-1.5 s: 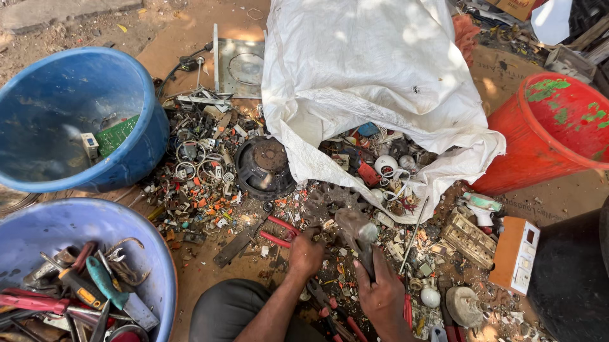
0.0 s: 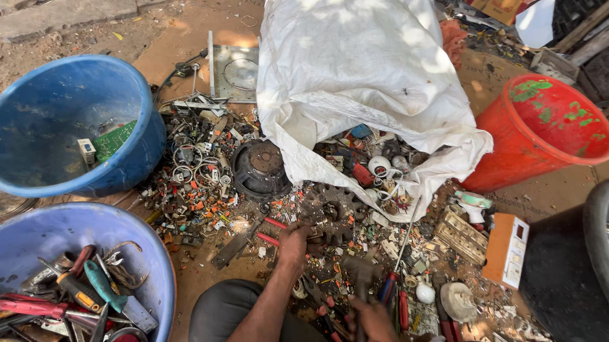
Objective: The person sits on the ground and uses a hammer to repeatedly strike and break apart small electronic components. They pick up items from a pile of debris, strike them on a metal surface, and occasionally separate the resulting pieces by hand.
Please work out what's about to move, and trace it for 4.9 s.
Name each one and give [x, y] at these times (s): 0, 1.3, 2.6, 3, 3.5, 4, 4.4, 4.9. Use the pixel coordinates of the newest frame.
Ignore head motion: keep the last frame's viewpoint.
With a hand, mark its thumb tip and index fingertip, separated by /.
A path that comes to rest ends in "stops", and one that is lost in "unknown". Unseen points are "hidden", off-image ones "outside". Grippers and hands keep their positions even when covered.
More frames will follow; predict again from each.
metal hammer: [362, 290] [357, 297] [363, 259] [360, 257] [354, 247] [357, 240] [374, 259] [350, 289]
left hand: [308, 231]/[311, 225] [319, 262]/[319, 245] [313, 236]/[305, 231] [313, 238]/[311, 223] [309, 237]/[306, 226] [311, 237]/[307, 226] [292, 234]/[272, 212] [332, 242]/[323, 221]
right hand: [351, 299]/[351, 307] [353, 289]/[371, 282] [352, 276]/[356, 263] [350, 279]/[358, 261] [348, 268]/[352, 250] [352, 259]/[354, 247] [366, 270]/[364, 272] [338, 294]/[338, 301]

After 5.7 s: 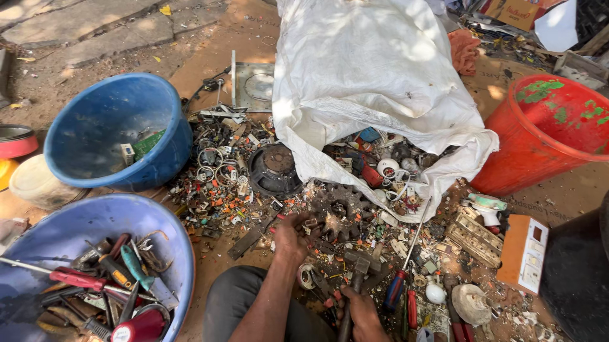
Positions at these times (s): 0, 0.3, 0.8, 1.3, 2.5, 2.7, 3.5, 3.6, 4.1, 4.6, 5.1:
metal hammer: [358, 281] [357, 280] [357, 279] [360, 277] [353, 235] [368, 233] [352, 307] [352, 307] [352, 307] [352, 307] [353, 292]
small dark component with brass parts: [312, 222] [314, 228] [314, 231] hidden hidden hidden [365, 263] [364, 274] hidden hidden hidden
left hand: [294, 216]/[305, 214] [305, 223]/[312, 219] [296, 218]/[305, 221] [346, 225]/[351, 212] [281, 198]/[287, 202] [307, 209]/[309, 208] [361, 267]/[362, 267] [361, 271]/[366, 275] [347, 273]/[363, 279] [352, 267]/[361, 262] [342, 229]/[336, 221]
right hand: [343, 287]/[340, 297] [342, 286]/[339, 295] [343, 286]/[340, 295] [344, 284]/[342, 293] [349, 250]/[354, 233] [363, 249]/[366, 237] [372, 275]/[376, 258] [370, 279]/[370, 266] [430, 320]/[425, 313] outside [346, 294]/[361, 279]

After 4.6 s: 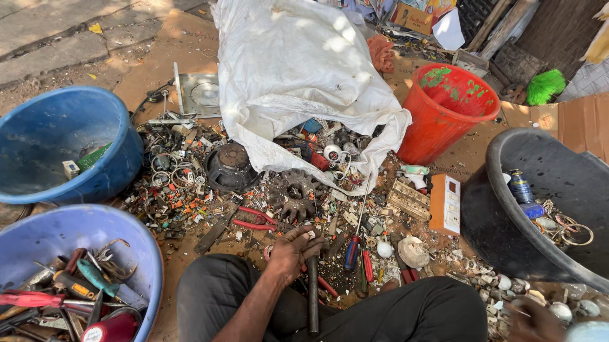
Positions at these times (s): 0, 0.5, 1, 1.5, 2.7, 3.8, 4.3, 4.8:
metal hammer: [313, 276] [312, 261] [315, 257] [319, 217] [315, 209] [308, 212] [347, 210] [348, 198]
left hand: [306, 233]/[313, 228] [295, 206]/[289, 200] [294, 208]/[290, 195] [284, 205]/[288, 208] [284, 211]/[289, 208] [250, 186]/[246, 182] [256, 185]/[252, 184] [257, 186]/[254, 184]
right hand: [480, 290]/[496, 283] [306, 262]/[318, 248] [305, 263]/[303, 268] [313, 233]/[323, 216] [312, 222]/[320, 203] [313, 221]/[317, 202] [320, 216]/[324, 216] [327, 210]/[330, 211]

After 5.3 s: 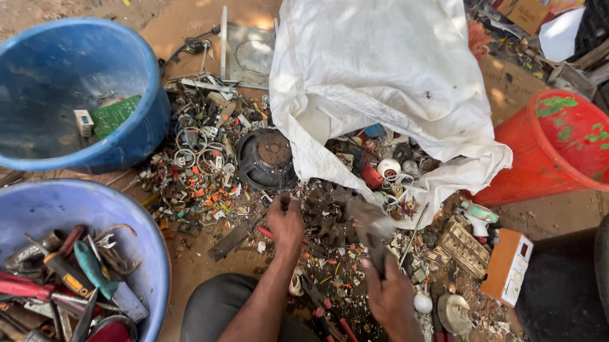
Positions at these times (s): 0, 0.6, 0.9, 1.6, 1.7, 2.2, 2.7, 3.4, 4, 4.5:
metal hammer: [373, 237] [369, 245] [373, 252] [357, 250] [363, 250] [368, 247] [373, 252] [336, 300] [334, 298] [339, 304]
left hand: [294, 203]/[292, 198] [322, 222]/[327, 217] [319, 234]/[328, 229] [319, 231]/[322, 235] [321, 233]/[322, 236] [318, 233]/[325, 230] [318, 233]/[323, 230] [320, 217]/[328, 216] [345, 214]/[342, 216] [330, 237]/[329, 233]
right hand: [369, 267]/[377, 256] [361, 263]/[364, 270] [365, 264]/[365, 270] [355, 271]/[365, 264] [359, 269]/[369, 261] [360, 266]/[372, 256] [368, 266]/[364, 271] [331, 307]/[321, 313] [325, 308]/[318, 309] [329, 310]/[321, 318]

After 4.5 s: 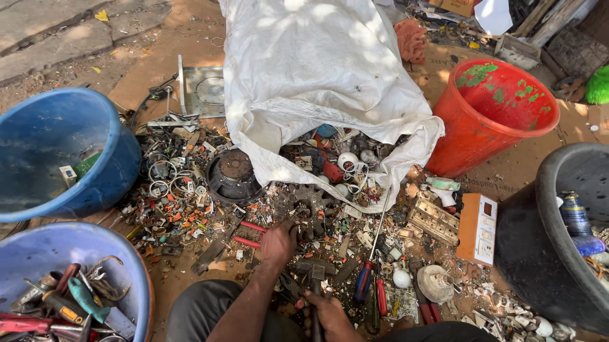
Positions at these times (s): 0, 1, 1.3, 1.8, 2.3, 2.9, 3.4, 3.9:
metal hammer: [316, 287] [315, 237] [324, 229] [322, 233] [311, 237] [321, 236] [339, 234] [326, 233]
left hand: [294, 227]/[294, 224] [279, 219]/[280, 213] [248, 224]/[248, 218] [257, 209]/[253, 204] [257, 208]/[253, 205] [259, 211]/[256, 205] [294, 218]/[296, 228] [295, 223]/[297, 223]
right hand: [306, 294]/[302, 304] [317, 254]/[323, 235] [323, 247]/[328, 230] [318, 249]/[322, 237] [320, 250]/[327, 233] [321, 249]/[328, 242] [331, 245]/[336, 237] [321, 249]/[333, 233]

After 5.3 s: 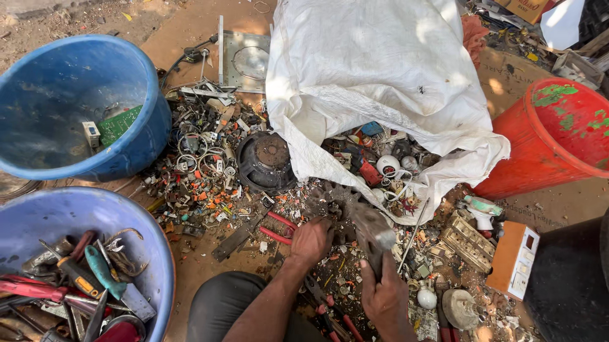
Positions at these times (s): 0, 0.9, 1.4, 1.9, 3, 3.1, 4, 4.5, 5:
metal hammer: [373, 245] [350, 251] [388, 255] [353, 308] outside stops
left hand: [326, 229]/[326, 231] [295, 203]/[294, 195] [329, 231]/[331, 227] [331, 232]/[330, 227] [366, 335]/outside [360, 329]/outside [331, 323]/outside [293, 285]/[304, 277] [341, 279]/[337, 271]
right hand: [362, 261]/[373, 243] [353, 262]/[362, 247] [378, 265]/[374, 261] [341, 308]/[335, 309] [383, 336]/[374, 328] outside/[374, 333] outside unknown

